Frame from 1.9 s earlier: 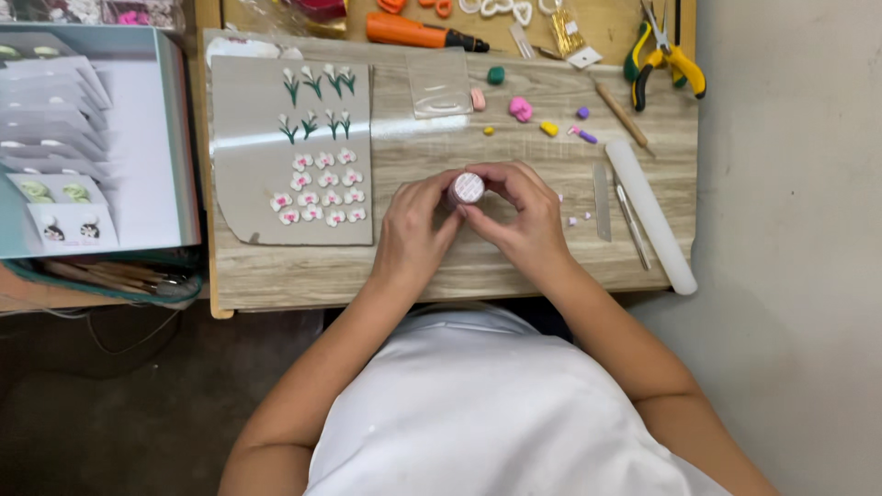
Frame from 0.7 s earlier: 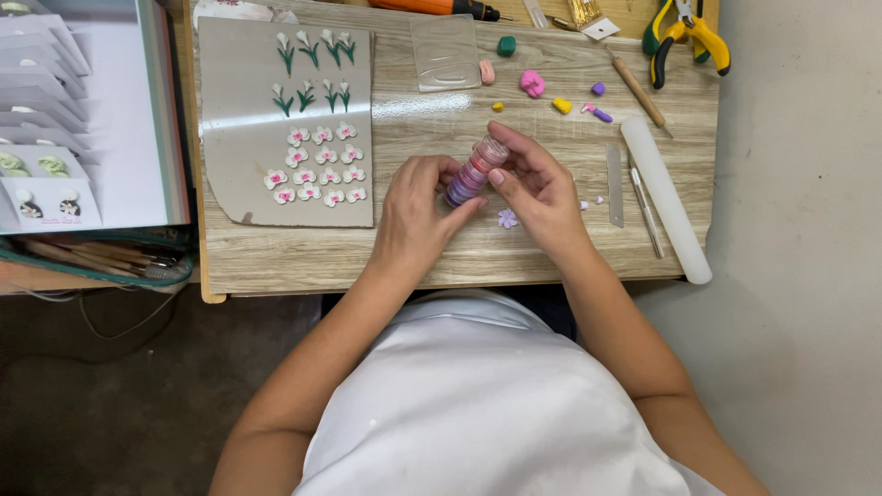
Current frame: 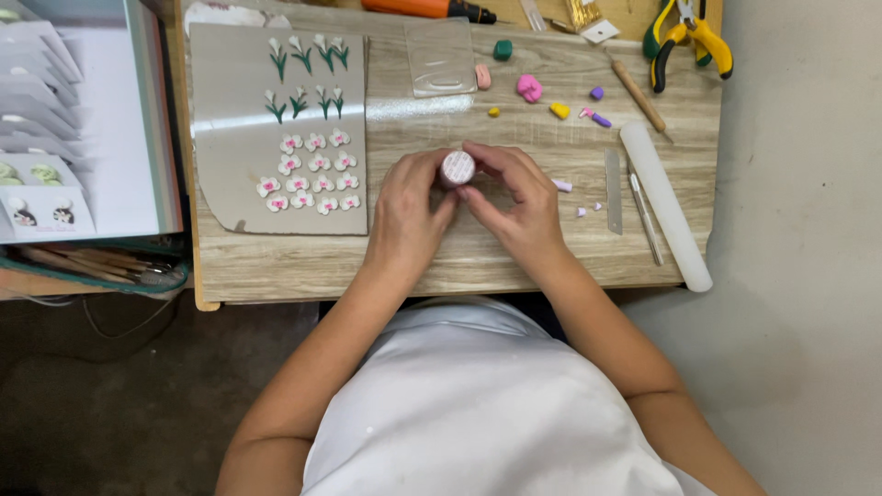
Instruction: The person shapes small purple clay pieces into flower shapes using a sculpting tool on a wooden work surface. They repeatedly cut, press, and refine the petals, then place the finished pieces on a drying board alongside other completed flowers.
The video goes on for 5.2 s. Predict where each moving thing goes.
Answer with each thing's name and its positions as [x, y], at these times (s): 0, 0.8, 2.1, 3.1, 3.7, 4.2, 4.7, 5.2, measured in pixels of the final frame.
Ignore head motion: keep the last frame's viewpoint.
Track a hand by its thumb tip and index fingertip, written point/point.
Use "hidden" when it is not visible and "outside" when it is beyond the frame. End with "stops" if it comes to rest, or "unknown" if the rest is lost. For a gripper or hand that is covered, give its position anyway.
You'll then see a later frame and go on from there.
stack of small pigment jars: [456, 171] [423, 119] [434, 113] stops
silver craft knife: [644, 216] [644, 216] [651, 204] [625, 280] [602, 275] [598, 274] [591, 273] [599, 271]
left hand: [458, 197]/[453, 154] [429, 166]/[405, 107] [501, 218]/[502, 212] stops
right hand: [459, 190]/[469, 149] [464, 169]/[475, 118] [644, 216]/[660, 216] [606, 245]/[616, 252] [589, 244]/[594, 260] stops

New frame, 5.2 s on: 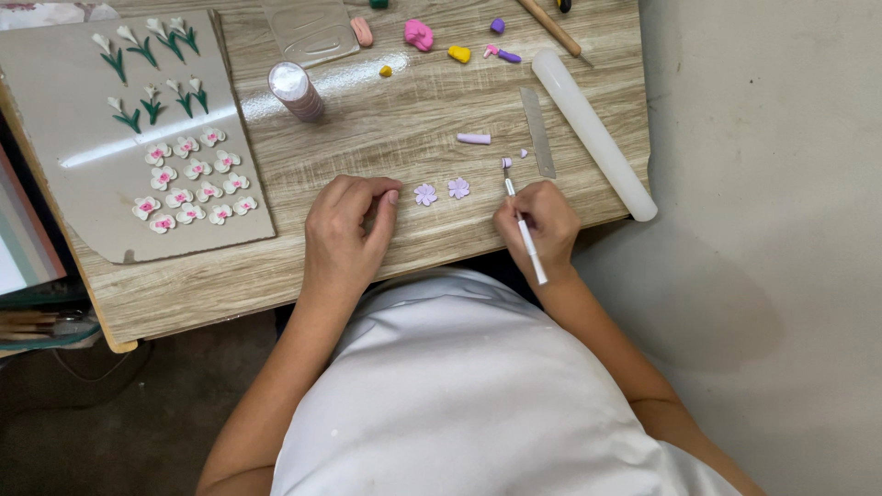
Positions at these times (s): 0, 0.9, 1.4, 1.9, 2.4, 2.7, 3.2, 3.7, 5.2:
silver craft knife: [524, 227] [485, 195] [491, 192] [546, 223] [527, 231] [525, 230] [517, 230] [529, 225] [485, 124]
right hand: [506, 198]/[514, 210] [470, 200]/[484, 194] [480, 195]/[491, 188] [523, 197]/[543, 207] [514, 203]/[522, 219] [513, 203]/[519, 219] [512, 204]/[515, 218] [512, 202]/[522, 214] [455, 141]/[487, 116]

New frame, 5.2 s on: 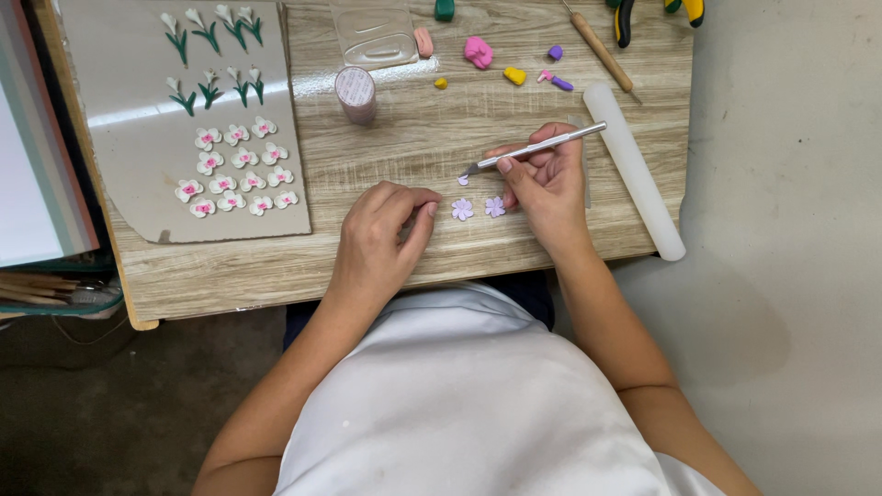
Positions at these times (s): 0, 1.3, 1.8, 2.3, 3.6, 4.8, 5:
silver craft knife: [535, 147] [552, 173] [540, 152] [538, 153] [564, 254] [549, 251] [570, 252]
right hand: [502, 160]/[538, 139] [515, 170]/[514, 152] [508, 162]/[550, 138] [507, 163]/[545, 143] [549, 223]/[557, 238] [547, 222]/[547, 236] [551, 219]/[562, 232]

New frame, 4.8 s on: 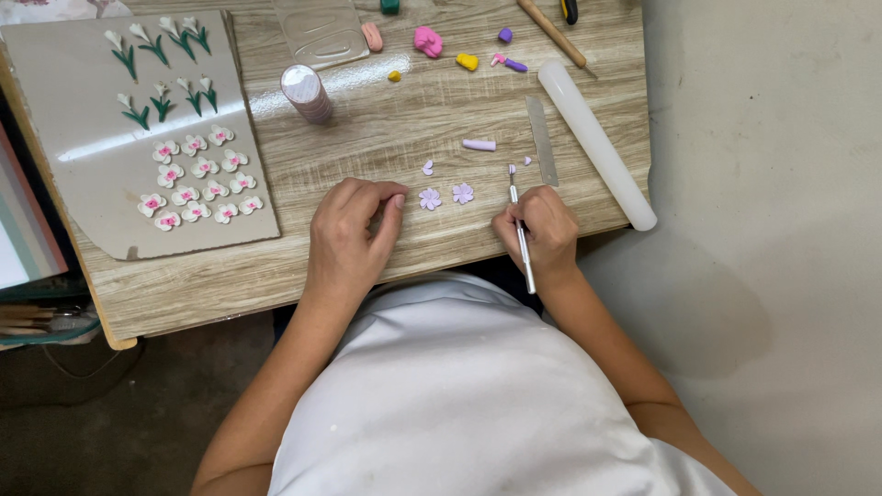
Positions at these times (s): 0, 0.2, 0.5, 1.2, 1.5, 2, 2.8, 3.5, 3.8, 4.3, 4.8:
silver craft knife: [521, 234] [539, 232] [457, 242] [514, 115] [475, 100] [460, 87] [451, 87] [452, 88] [451, 88] [452, 89] [541, 138]
left hand: [398, 195]/[402, 195] [399, 197]/[405, 196] [424, 207]/[428, 204] [396, 201]/[401, 217] [394, 202]/[398, 214] [393, 193]/[395, 202] stops
right hand: [516, 205]/[517, 219] [518, 202]/[529, 213] [435, 217]/[439, 218] [489, 120]/[476, 112] [454, 121]/[457, 75] [445, 108]/[454, 56] [439, 110]/[442, 57] [439, 110]/[442, 62] [440, 110]/[441, 60] [438, 112]/[445, 69] [507, 143]/[551, 126]

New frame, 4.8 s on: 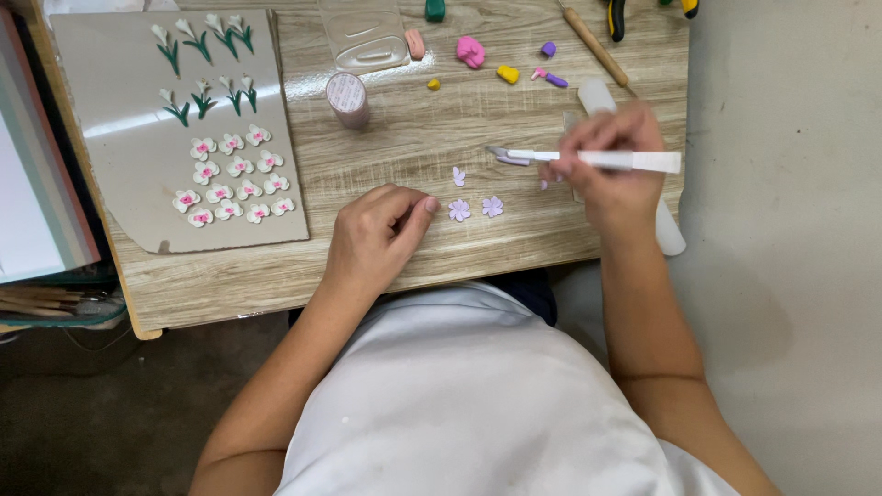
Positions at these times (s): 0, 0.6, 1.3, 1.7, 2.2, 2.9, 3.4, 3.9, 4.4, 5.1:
silver craft knife: [586, 158] [564, 257] [559, 252] [554, 252] [551, 249] [461, 247] [417, 203] [419, 207] [428, 203] [431, 203]
left hand: [429, 199]/[430, 209] [435, 200]/[431, 208] [435, 198]/[431, 208] [435, 199]/[432, 209] [436, 200]/[432, 210] [453, 204]/[462, 212] [429, 197]/[433, 187] [423, 209]/[434, 195] stops
right hand: [550, 161]/[596, 146] [550, 223]/[558, 244] [549, 220]/[556, 240] [550, 220]/[552, 240] [543, 217]/[548, 237] [451, 238]/[453, 229] [494, 244]/[496, 222] [505, 248]/[501, 234] [501, 245]/[496, 232] [498, 244]/[491, 233]

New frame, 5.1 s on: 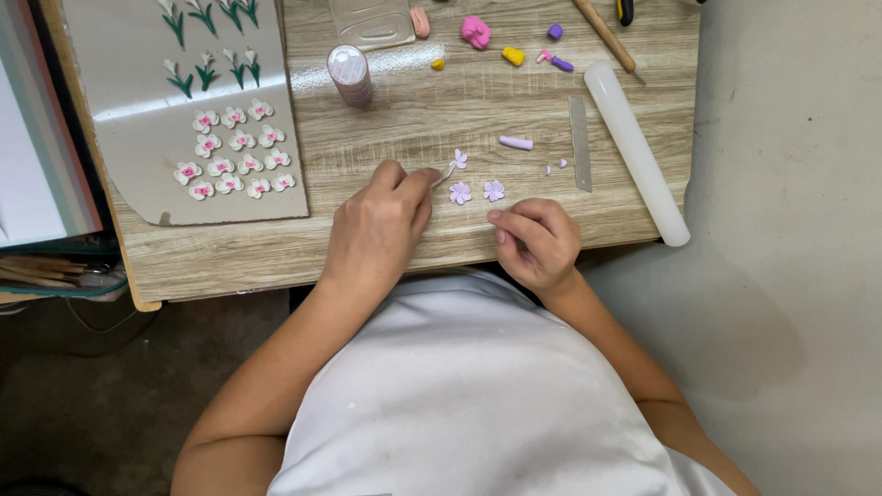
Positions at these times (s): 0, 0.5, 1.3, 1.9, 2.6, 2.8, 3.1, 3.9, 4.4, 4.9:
silver craft knife: [433, 185] [480, 253] [573, 246] [564, 239] [558, 238] [556, 237] [564, 235] [426, 246] [375, 141] [386, 120]
left hand: [423, 191]/[435, 177] [482, 227]/[491, 214] [428, 191]/[423, 206] [429, 191]/[424, 206] [430, 191]/[425, 206] [430, 192]/[425, 205] [431, 196]/[427, 206] [459, 241]/[462, 189] [429, 155]/[430, 149] [428, 148]/[418, 126]
right hand: [499, 228]/[492, 217] [471, 258]/[462, 254] [554, 207]/[565, 223] [551, 202]/[556, 219] [551, 200]/[554, 219] [549, 200]/[553, 219] [547, 199]/[555, 213] [446, 248]/[461, 235] [506, 236]/[518, 206] [517, 230]/[515, 198]

